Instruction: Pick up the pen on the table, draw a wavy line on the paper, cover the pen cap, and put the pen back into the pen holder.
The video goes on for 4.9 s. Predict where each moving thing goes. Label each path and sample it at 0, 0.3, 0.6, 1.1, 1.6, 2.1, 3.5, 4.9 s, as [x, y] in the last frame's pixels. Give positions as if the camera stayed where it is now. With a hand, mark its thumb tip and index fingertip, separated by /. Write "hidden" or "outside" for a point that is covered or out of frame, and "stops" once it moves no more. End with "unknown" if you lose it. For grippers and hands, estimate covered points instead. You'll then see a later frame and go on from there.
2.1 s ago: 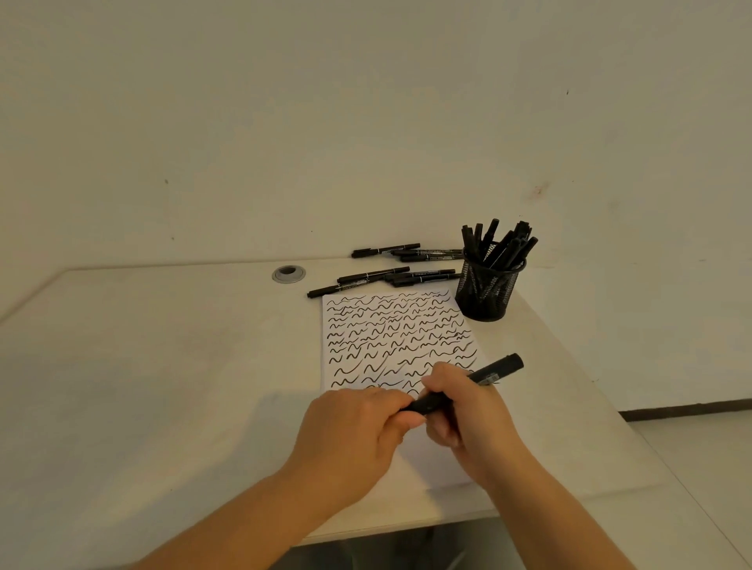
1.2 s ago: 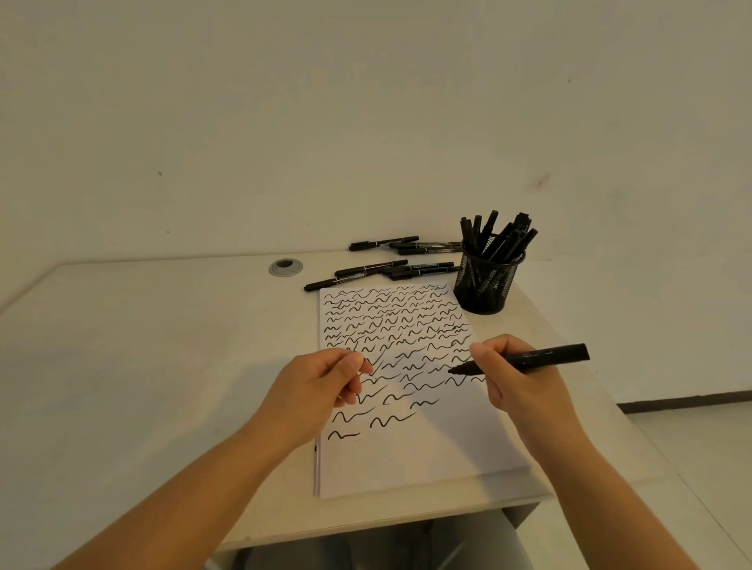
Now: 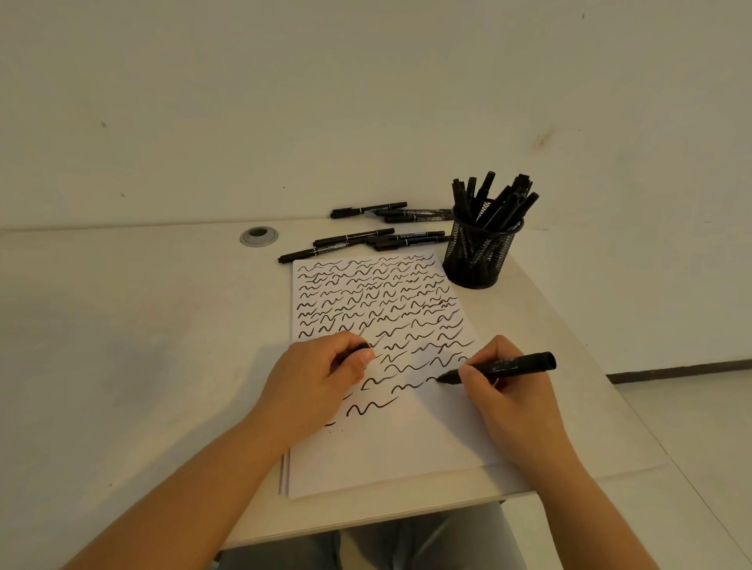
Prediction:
black marker pen: [497, 369] [548, 361] [528, 334] [439, 314] [414, 329] [432, 345] [437, 334] [536, 180]
left hand: [369, 347]/[377, 357] [368, 348]/[375, 360] [345, 325]/[354, 341] [356, 334]/[365, 331] [368, 346]/[376, 345] [380, 354]/[384, 363] [384, 355]/[404, 362] [386, 244]/[385, 228]
right hand: [459, 366]/[466, 374] [506, 349]/[511, 351] [489, 322]/[494, 315] [433, 303]/[421, 308] [411, 321]/[404, 334] [414, 327]/[408, 354] [413, 310]/[408, 332] [525, 177]/[553, 140]

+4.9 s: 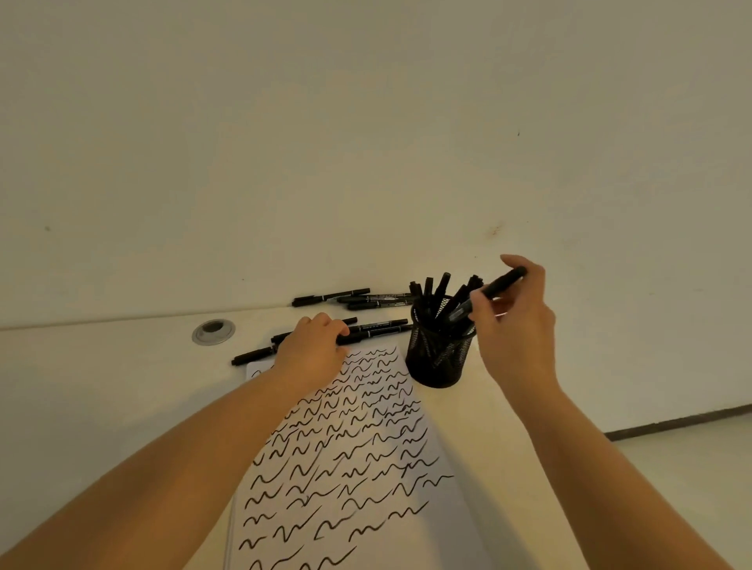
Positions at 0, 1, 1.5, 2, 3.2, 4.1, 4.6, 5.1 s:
black marker pen: [370, 328] [368, 316] [394, 385] [504, 416] [549, 480] [382, 468] [372, 485] [353, 456]
left hand: [347, 339]/[347, 321] [341, 322]/[332, 320] [351, 409]/[358, 415] [320, 486]/[313, 481] [317, 465]/[324, 485] [327, 488]/[331, 497] [325, 499]/[329, 532] [315, 466]/[321, 482]
right hand: [476, 289]/[499, 258] [447, 324]/[452, 291] [355, 388]/[340, 397] [465, 401]/[449, 418] [500, 452]/[499, 456] [374, 449]/[372, 467] [342, 484]/[347, 489] [343, 469]/[351, 498]

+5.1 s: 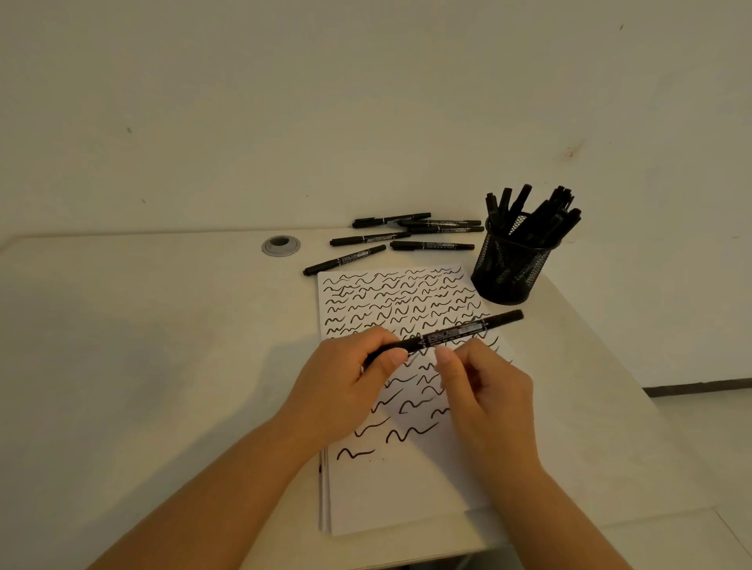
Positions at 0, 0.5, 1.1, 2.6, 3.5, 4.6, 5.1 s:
black marker pen: [444, 336] [434, 297] [575, 176] hidden hidden hidden hidden
black marker pen: [344, 260] [344, 260] [348, 258] [398, 260] [567, 350] [618, 388] [474, 286]
left hand: [404, 346]/[410, 360] [391, 271]/[395, 258] [329, 258]/[323, 254] [361, 281]/[377, 289] [338, 378]/[343, 405] [412, 377]/[408, 394] [376, 349]/[395, 334]
right hand: [436, 345]/[440, 375] [433, 306]/[440, 296] [578, 160]/[567, 177] [454, 285]/[445, 279] [529, 336]/[519, 353] [557, 360]/[562, 377] [458, 271]/[442, 287]

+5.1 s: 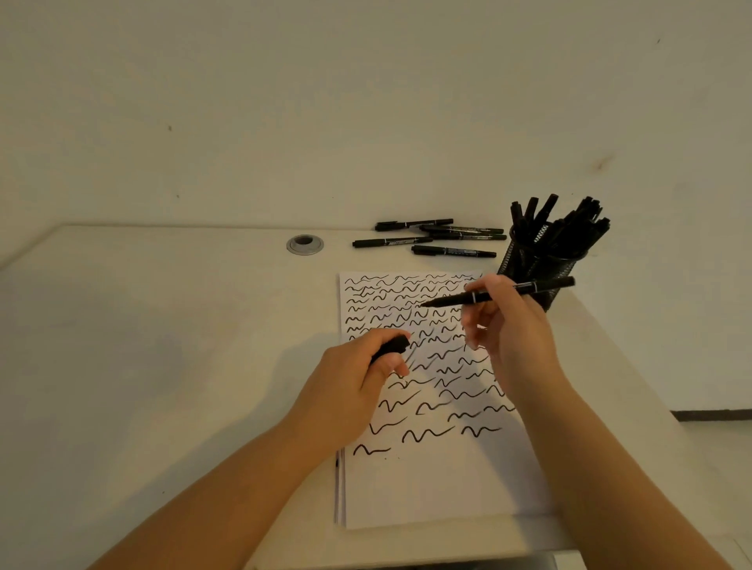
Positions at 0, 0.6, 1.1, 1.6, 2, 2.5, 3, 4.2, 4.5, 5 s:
black marker pen: [498, 293] [486, 320] [457, 330] [454, 334] [437, 318] [436, 326] [591, 160] hidden hidden hidden
black marker pen: [414, 223] [414, 223] [414, 223] [414, 223] [414, 223] [414, 223] [414, 223] [426, 227] [414, 204] [477, 195]
left hand: [397, 350]/[415, 336] [406, 357]/[408, 362] [412, 358]/[410, 369] [404, 357]/[409, 384] [406, 341]/[408, 361] [420, 330]/[416, 342] [421, 221]/[415, 221] [396, 224]/[391, 224] [397, 201]/[388, 204] [450, 213]/[450, 211]
right hand: [482, 277]/[466, 292] [468, 310]/[457, 322] [428, 329]/[430, 342] [426, 342]/[426, 342] [431, 315]/[440, 338] [424, 338]/[430, 328] [581, 152]/[596, 138] [561, 190]/[560, 155] [553, 190]/[562, 160] [525, 198]/[510, 190]

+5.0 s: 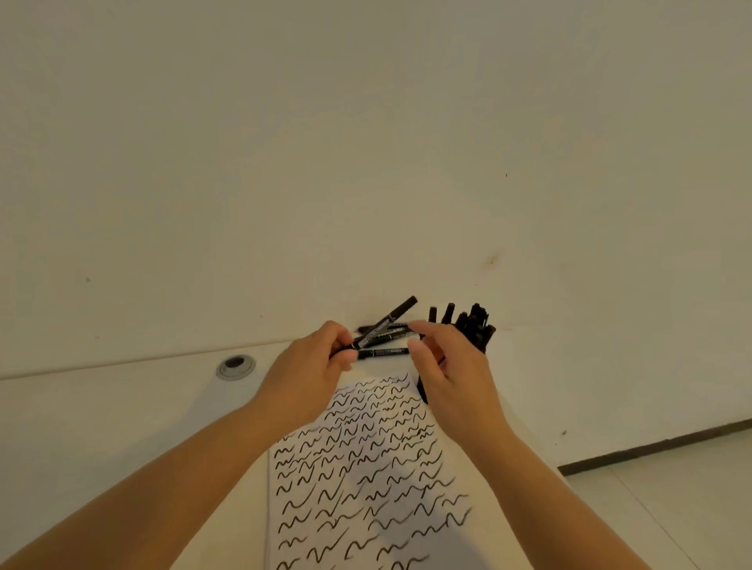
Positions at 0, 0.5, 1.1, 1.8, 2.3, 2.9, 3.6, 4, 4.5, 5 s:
black marker pen: [376, 328] [417, 454] [516, 470] [494, 502] [529, 473] [438, 451] [403, 477] [406, 476] [407, 480] [398, 467]
left hand: [356, 345]/[356, 343] [385, 489]/[393, 511] [338, 500]/[336, 499] [362, 499]/[361, 499] [362, 498]/[361, 495] [360, 496]/[363, 492] [367, 508]/[369, 514] [366, 507]/[366, 516] [367, 512]/[365, 530] [366, 500]/[366, 508]
right hand: [409, 337]/[400, 325] [397, 447]/[381, 466] [479, 466]/[472, 488] [455, 511]/[460, 529] [479, 456]/[476, 462] [423, 432]/[414, 452] [380, 476]/[377, 488] [379, 480]/[369, 493] [373, 489]/[366, 504] [370, 469]/[380, 498]

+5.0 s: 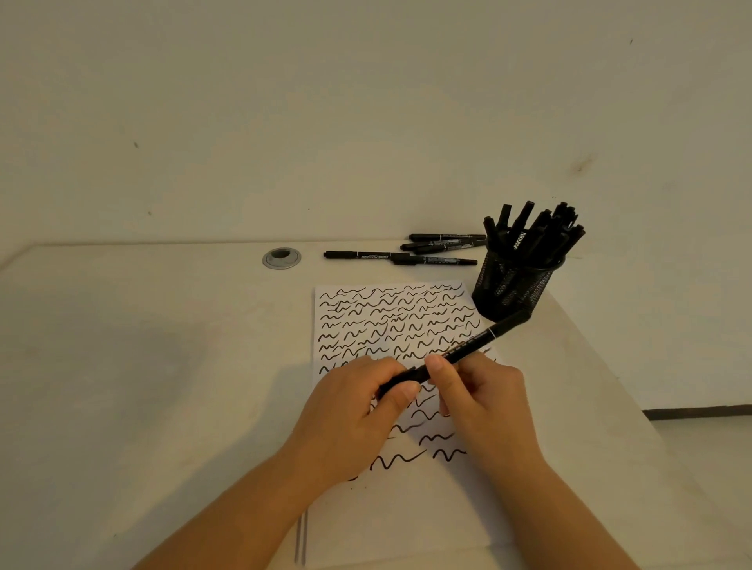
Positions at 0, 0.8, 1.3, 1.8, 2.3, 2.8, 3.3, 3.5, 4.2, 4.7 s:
black marker pen: [456, 354] [544, 249] [556, 219] [534, 219] hidden hidden hidden hidden hidden hidden
black marker pen: [438, 244] [438, 244] [438, 244] [446, 243] [447, 243] [446, 215] [508, 335] [517, 367] [603, 410] [620, 408]
left hand: [417, 381]/[414, 392] [460, 275]/[458, 317] [434, 241]/[431, 246] [423, 244]/[421, 236] [427, 244]/[425, 238] [425, 217]/[420, 220] [463, 365]/[462, 381] [465, 393]/[447, 399] [415, 391]/[412, 392] [413, 396]/[411, 393]
right hand: [427, 348]/[431, 384] [523, 249]/[523, 234] [541, 212]/[541, 219] [516, 238]/[533, 196] [514, 244]/[529, 200] [531, 237]/[547, 193] [472, 331]/[449, 351] [483, 355]/[455, 385] [559, 400]/[556, 408] [576, 398]/[572, 411]

